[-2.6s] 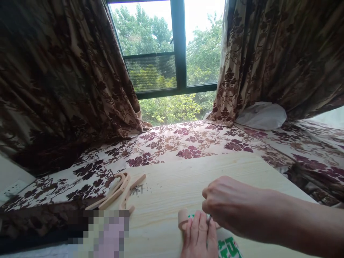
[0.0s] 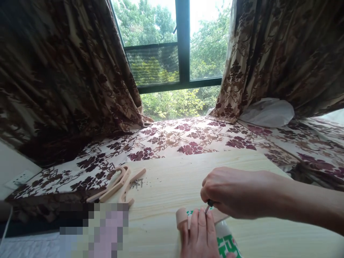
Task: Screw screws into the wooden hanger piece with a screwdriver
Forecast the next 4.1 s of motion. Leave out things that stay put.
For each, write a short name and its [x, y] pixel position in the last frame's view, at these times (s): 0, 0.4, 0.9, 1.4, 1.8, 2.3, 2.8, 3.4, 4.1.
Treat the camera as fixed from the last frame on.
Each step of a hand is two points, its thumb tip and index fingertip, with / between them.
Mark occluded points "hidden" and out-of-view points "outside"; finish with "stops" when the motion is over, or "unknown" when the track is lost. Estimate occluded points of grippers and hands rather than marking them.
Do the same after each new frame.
black-handled screwdriver: [210, 204] [212, 207] [210, 200] [210, 197] [210, 195] [213, 194] [213, 196] [212, 199] [208, 198]
left hand: [215, 235]/[209, 212] [221, 237]/[210, 212] [230, 251]/[212, 213] [230, 248]/[211, 212] [233, 248]/[212, 212] [228, 246]/[212, 212] [226, 246]/[212, 211] [232, 247]/[212, 211] [227, 245]/[212, 211]
right hand: [221, 202]/[221, 209] [223, 207]/[225, 214] [216, 203]/[214, 204] [212, 204]/[210, 199] [213, 205]/[213, 201] [216, 204]/[212, 200] [219, 204]/[215, 201] [217, 201]/[209, 199] [215, 201]/[214, 206]

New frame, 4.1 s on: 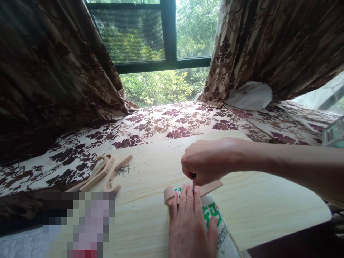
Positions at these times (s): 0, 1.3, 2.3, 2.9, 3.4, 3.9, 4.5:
black-handled screwdriver: [193, 176] hidden [211, 166] [214, 174] [214, 178] [211, 179] [210, 180]
right hand: [200, 178]/[199, 182] [201, 184]/[199, 186] [211, 169]/[204, 167] [214, 175]/[208, 179] [213, 180]/[210, 186] [212, 180]/[215, 187] [210, 180]/[215, 190]

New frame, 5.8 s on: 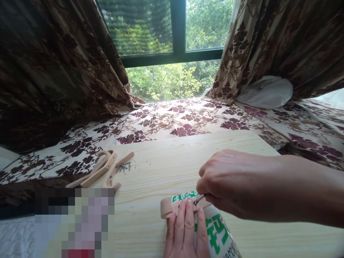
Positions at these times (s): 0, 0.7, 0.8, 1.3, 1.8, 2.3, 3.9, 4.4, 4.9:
black-handled screwdriver: [202, 198] [201, 198] [201, 198] [201, 188] [200, 198] hidden hidden hidden hidden
curved wooden hanger piece: [187, 205] [185, 202] [186, 201] [191, 200] [189, 201] [187, 204] hidden [178, 203] [186, 204]
left hand: [190, 234]/[201, 210] [217, 235]/[201, 201] [214, 234]/[201, 201] [215, 232]/[200, 199] [215, 233]/[199, 200] [219, 234]/[200, 201] unknown
right hand: [215, 196]/[228, 207] [214, 197]/[221, 204] [213, 195]/[219, 203] [215, 182]/[203, 191] [211, 193]/[208, 197] [209, 198]/[208, 203] [202, 201]/[197, 195] [202, 203]/[198, 199] [201, 198]/[202, 205]

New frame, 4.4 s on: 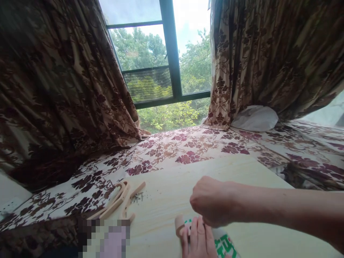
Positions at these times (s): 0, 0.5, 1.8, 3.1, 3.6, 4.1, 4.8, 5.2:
black-handled screwdriver: hidden hidden [210, 206] [204, 209] [204, 210] [204, 210] [204, 211] [207, 209]
curved wooden hanger piece: [191, 226] [197, 224] [200, 223] [195, 225] hidden hidden [195, 225] [196, 224]
left hand: [217, 235]/[208, 222] [224, 248]/[210, 221] [226, 247]/[208, 217] [219, 242]/[208, 221] unknown
right hand: [207, 213]/[206, 213] [207, 209]/[208, 215] [215, 206]/[207, 206] [210, 211]/[211, 211] [211, 213]/[211, 213] [212, 212]/[212, 213] [213, 213]/[213, 214] [214, 210]/[212, 212]

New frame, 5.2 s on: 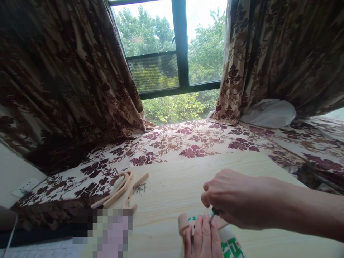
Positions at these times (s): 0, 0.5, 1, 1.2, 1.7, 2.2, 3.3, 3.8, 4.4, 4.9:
left hand: [215, 241]/[214, 220] [207, 240]/[215, 220] [229, 253]/[213, 220] [229, 255]/[213, 220] [230, 252]/[214, 219] [231, 251]/[214, 219] [238, 257]/[215, 219] [227, 254]/[213, 220] [232, 253]/[215, 220] outside/[214, 219]
right hand: [223, 213]/[221, 215] [224, 215]/[223, 216] [221, 219]/[224, 225] [222, 219]/[223, 223] [224, 208]/[224, 214] [219, 211]/[222, 213] [222, 210]/[223, 213] [220, 210]/[212, 207] [222, 208]/[215, 215] [226, 211]/[215, 212]

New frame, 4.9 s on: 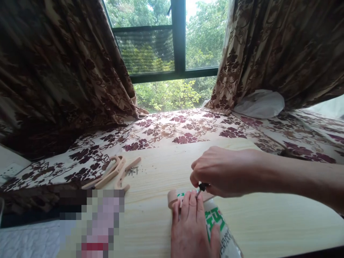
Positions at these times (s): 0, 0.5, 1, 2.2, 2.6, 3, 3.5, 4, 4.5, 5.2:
black-handled screwdriver: [202, 187] [205, 183] [204, 183] [202, 175] stops
left hand: [216, 225]/[200, 195] [216, 223]/[200, 195] [210, 222]/[200, 196] [212, 226]/[201, 198] [214, 226]/[201, 196] [219, 236]/[201, 200] [219, 239]/[201, 206] [217, 237]/[201, 204] [221, 225]/[203, 196] [216, 221]/[203, 195]
right hand: [211, 186]/[201, 188] [210, 184]/[202, 184] [210, 184]/[195, 183] [198, 179]/[197, 180] [196, 175]/[194, 175] [198, 175]/[194, 176] [197, 175]/[193, 175] [197, 174]/[194, 174] [195, 176]/[193, 177] [194, 183]/[194, 180]

